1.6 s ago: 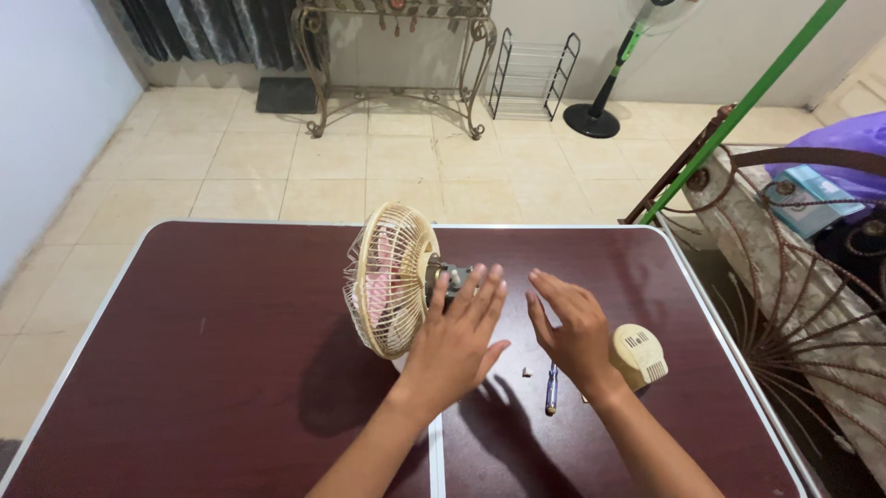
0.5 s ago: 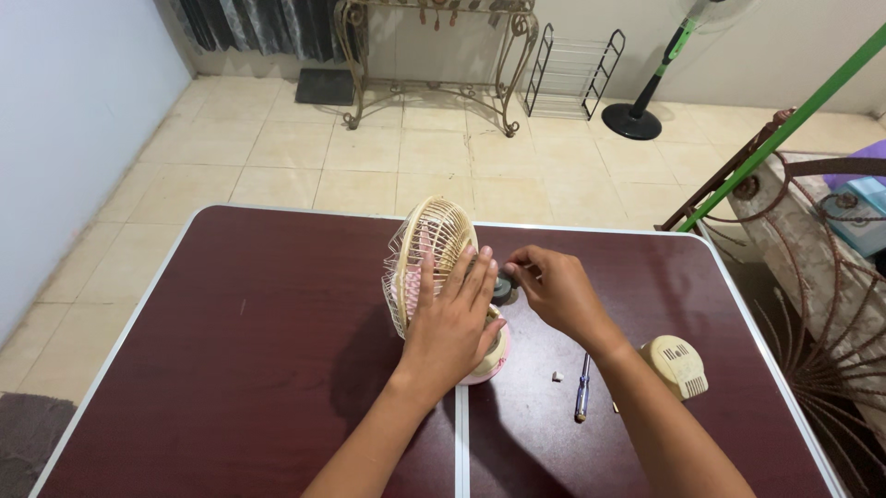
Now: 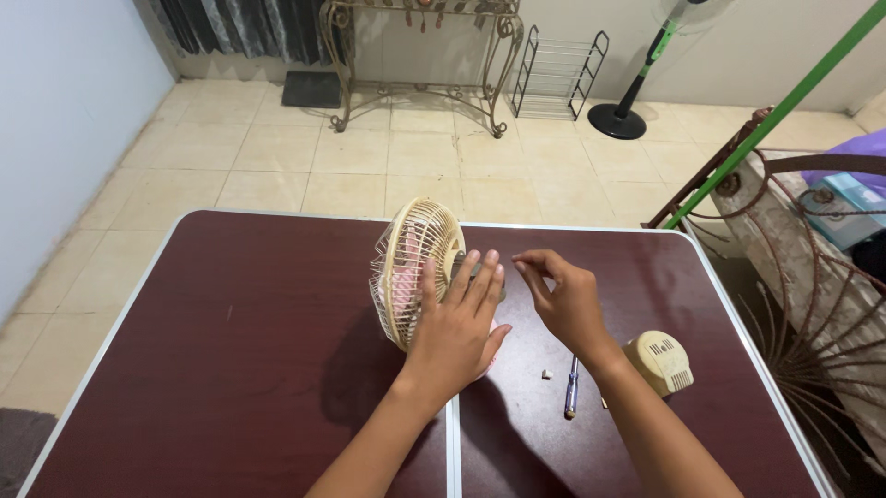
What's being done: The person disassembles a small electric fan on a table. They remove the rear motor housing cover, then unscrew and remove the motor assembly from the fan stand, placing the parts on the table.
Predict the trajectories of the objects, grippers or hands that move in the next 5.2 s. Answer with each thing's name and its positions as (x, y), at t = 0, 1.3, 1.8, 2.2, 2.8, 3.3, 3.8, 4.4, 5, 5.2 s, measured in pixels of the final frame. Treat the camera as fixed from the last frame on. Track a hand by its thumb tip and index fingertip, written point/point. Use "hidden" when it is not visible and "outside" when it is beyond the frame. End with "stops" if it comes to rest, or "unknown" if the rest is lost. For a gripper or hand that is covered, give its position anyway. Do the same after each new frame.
blue tester screwdriver: (572, 386) (572, 386) (572, 386) (572, 386) (570, 393) (588, 332) (577, 260) (495, 247) (489, 248) (488, 247)
small dark screw: (515, 260) hidden hidden hidden hidden (586, 385) stops
left hand: (509, 329)/(498, 269) (563, 406)/(572, 355) (565, 410)/(574, 360) (563, 407)/(571, 356) (562, 405)/(570, 352) (565, 376)/(577, 319) (515, 327)/(505, 256) (467, 325)/(449, 244) (450, 317)/(450, 245) (450, 316)/(450, 246)
right hand: (517, 266)/(519, 256) (595, 383)/(593, 373) (595, 389)/(593, 375) (580, 406)/(566, 383) (589, 397)/(575, 377) (592, 338)/(591, 320) (589, 260)/(592, 241) (505, 246)/(504, 223) stops

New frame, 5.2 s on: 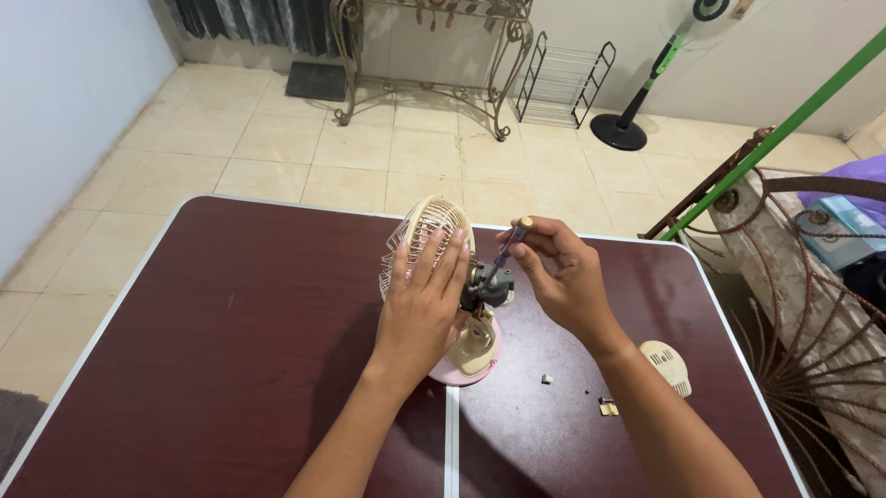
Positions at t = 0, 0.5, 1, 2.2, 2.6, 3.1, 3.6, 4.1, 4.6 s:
blue tester screwdriver: (505, 249) (488, 243) (481, 250) (486, 251) (484, 251) (480, 251) (487, 249) stops
right hand: (515, 250)/(515, 227) (483, 246)/(510, 194) (474, 243)/(484, 212) (473, 246)/(491, 219) (478, 245)/(483, 220) (478, 240)/(483, 217) (482, 231)/(488, 210) (478, 228)/(488, 211) (483, 224)/(493, 204)

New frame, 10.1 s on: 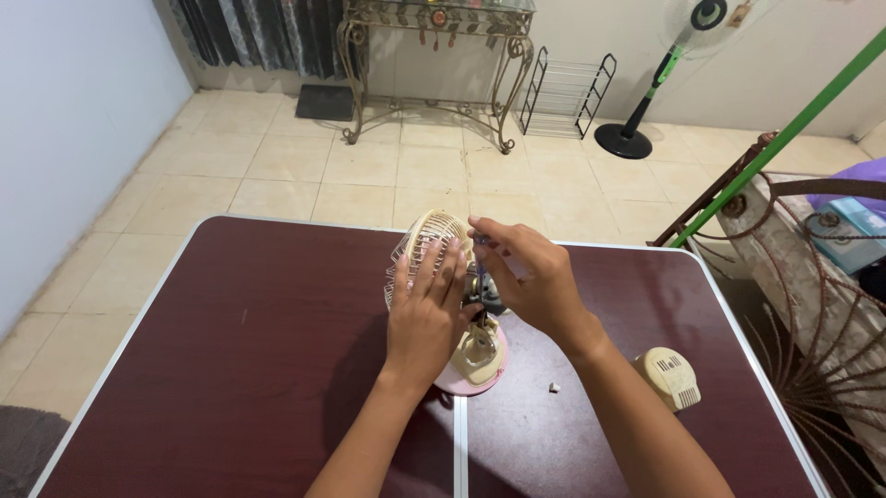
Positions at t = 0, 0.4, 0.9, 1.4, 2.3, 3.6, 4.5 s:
blue tester screwdriver: (480, 263) (484, 260) (497, 256) (538, 254) (601, 342) (579, 376) hidden
left hand: (481, 308)/(461, 252) (479, 306)/(462, 254) (486, 308)/(462, 254) (501, 317)/(485, 261) (589, 407)/(589, 357) (571, 409)/(573, 362) (567, 390)/(569, 333)
right hand: (477, 251)/(473, 219) (485, 248)/(483, 215) (503, 251)/(511, 227) (562, 278)/(585, 274) (609, 371)/(614, 352) (581, 399)/(587, 381) (566, 355)/(573, 332)

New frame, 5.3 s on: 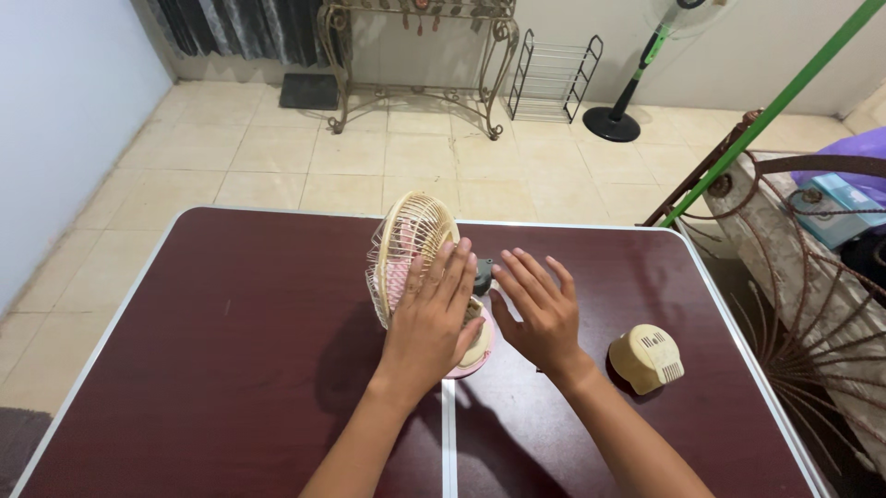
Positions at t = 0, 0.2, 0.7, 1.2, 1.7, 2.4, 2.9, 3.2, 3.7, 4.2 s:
small dark screw: hidden hidden hidden (457, 260) (525, 270) hidden hidden hidden hidden hidden
left hand: (482, 323)/(471, 256) (464, 323)/(458, 256) (454, 317)/(447, 253) (455, 318)/(449, 254) (521, 349)/(520, 291) (552, 380)/(556, 325) (559, 395)/(564, 346) (560, 398)/(566, 349) (559, 392)/(564, 340) (559, 371)/(559, 316)
right hand: (496, 288)/(496, 267) (473, 289)/(472, 270) (461, 280)/(460, 269) (462, 271)/(464, 260) (528, 284)/(527, 271) (581, 331)/(581, 322) (589, 361)/(587, 356) (587, 369)/(585, 360) (589, 359)/(588, 350) (574, 334)/(577, 312)

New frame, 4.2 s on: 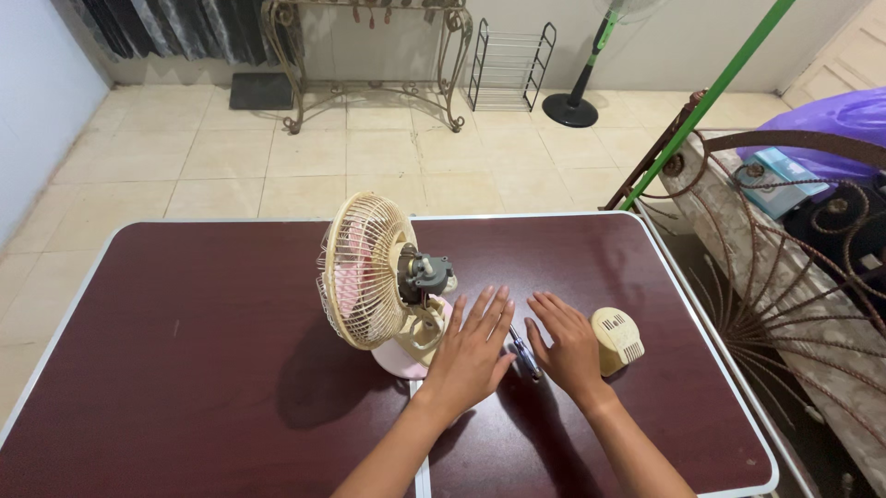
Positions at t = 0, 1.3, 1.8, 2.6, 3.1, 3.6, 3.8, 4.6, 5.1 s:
gray gearbox cover: (433, 271) (433, 271) (431, 268) (431, 271) (431, 271) (429, 269) (429, 269) (427, 260) (454, 244)
left hand: (514, 359)/(510, 305) (437, 316)/(419, 259) (421, 312)/(403, 254) (422, 312)/(409, 270) (405, 296)/(405, 274) (406, 293)/(404, 274) (405, 293)/(403, 274) (403, 286)/(401, 267) (445, 290)/(431, 251)
right hand: (528, 321)/(529, 299) (458, 277)/(451, 260) (455, 273)/(443, 261) (453, 276)/(443, 263) (451, 278)/(441, 263) (449, 280)/(439, 263) (447, 279)/(439, 263) (443, 270)/(434, 250) (465, 262)/(466, 245)

